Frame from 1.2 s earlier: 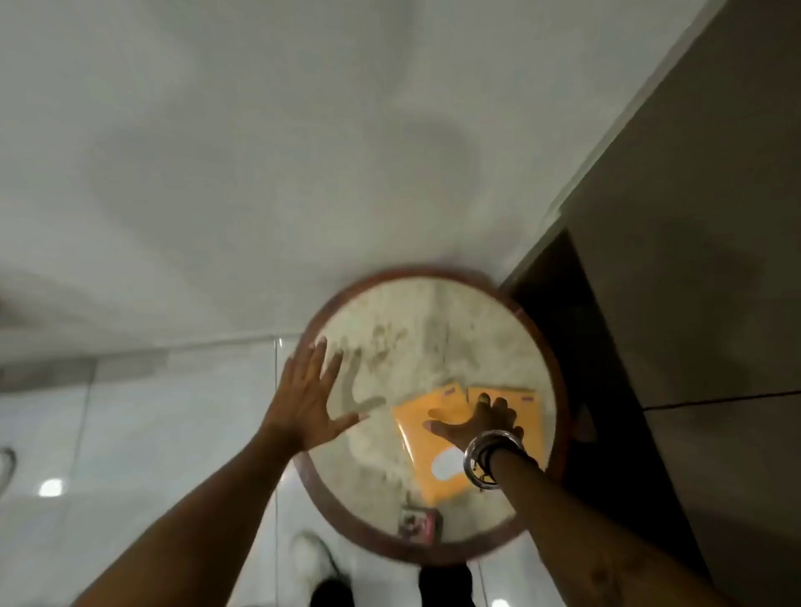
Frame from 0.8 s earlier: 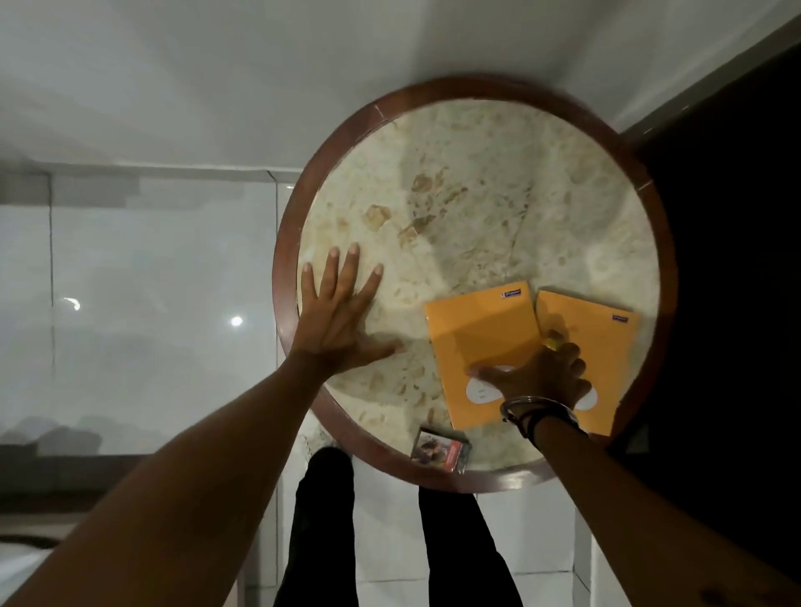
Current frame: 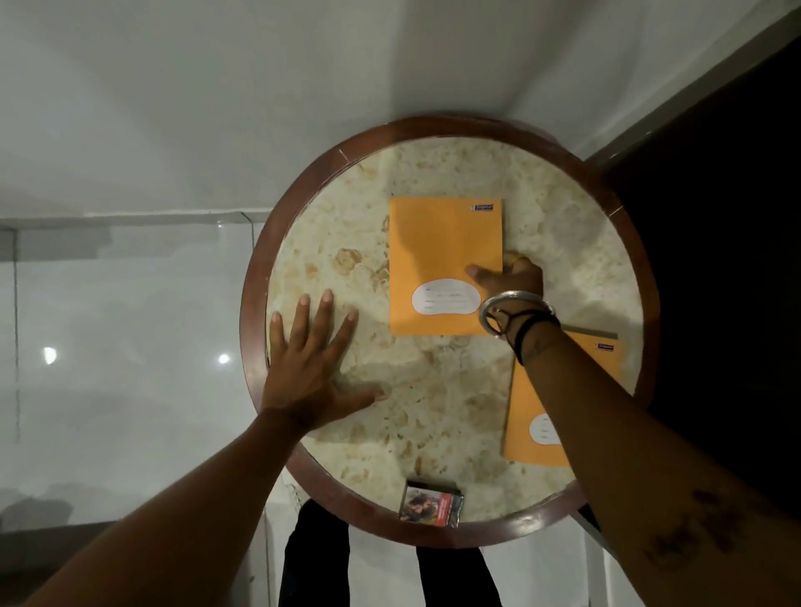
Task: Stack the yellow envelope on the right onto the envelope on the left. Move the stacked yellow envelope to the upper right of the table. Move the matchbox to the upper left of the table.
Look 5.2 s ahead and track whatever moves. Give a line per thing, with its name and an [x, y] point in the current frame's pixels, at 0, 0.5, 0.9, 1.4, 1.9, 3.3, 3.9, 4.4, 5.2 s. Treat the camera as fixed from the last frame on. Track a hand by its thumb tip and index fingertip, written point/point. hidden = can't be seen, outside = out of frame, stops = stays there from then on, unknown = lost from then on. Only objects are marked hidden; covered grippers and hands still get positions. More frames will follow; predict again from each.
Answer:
yellow envelope with white label: [559, 398] [559, 398] [559, 398] [538, 284] [442, 271] [558, 211] [553, 224] stops
small red and black matchbox: [431, 506] [431, 506] [431, 506] [431, 506] [431, 506] [431, 506] [431, 506] [432, 504] [443, 178]
left hand: [380, 386]/[347, 306] [379, 390]/[347, 309] [380, 389]/[348, 308] [379, 388]/[345, 309] [385, 373]/[349, 306] [546, 206]/[509, 221] [525, 221]/[475, 227] [399, 351]/[351, 284] [396, 346]/[349, 281]

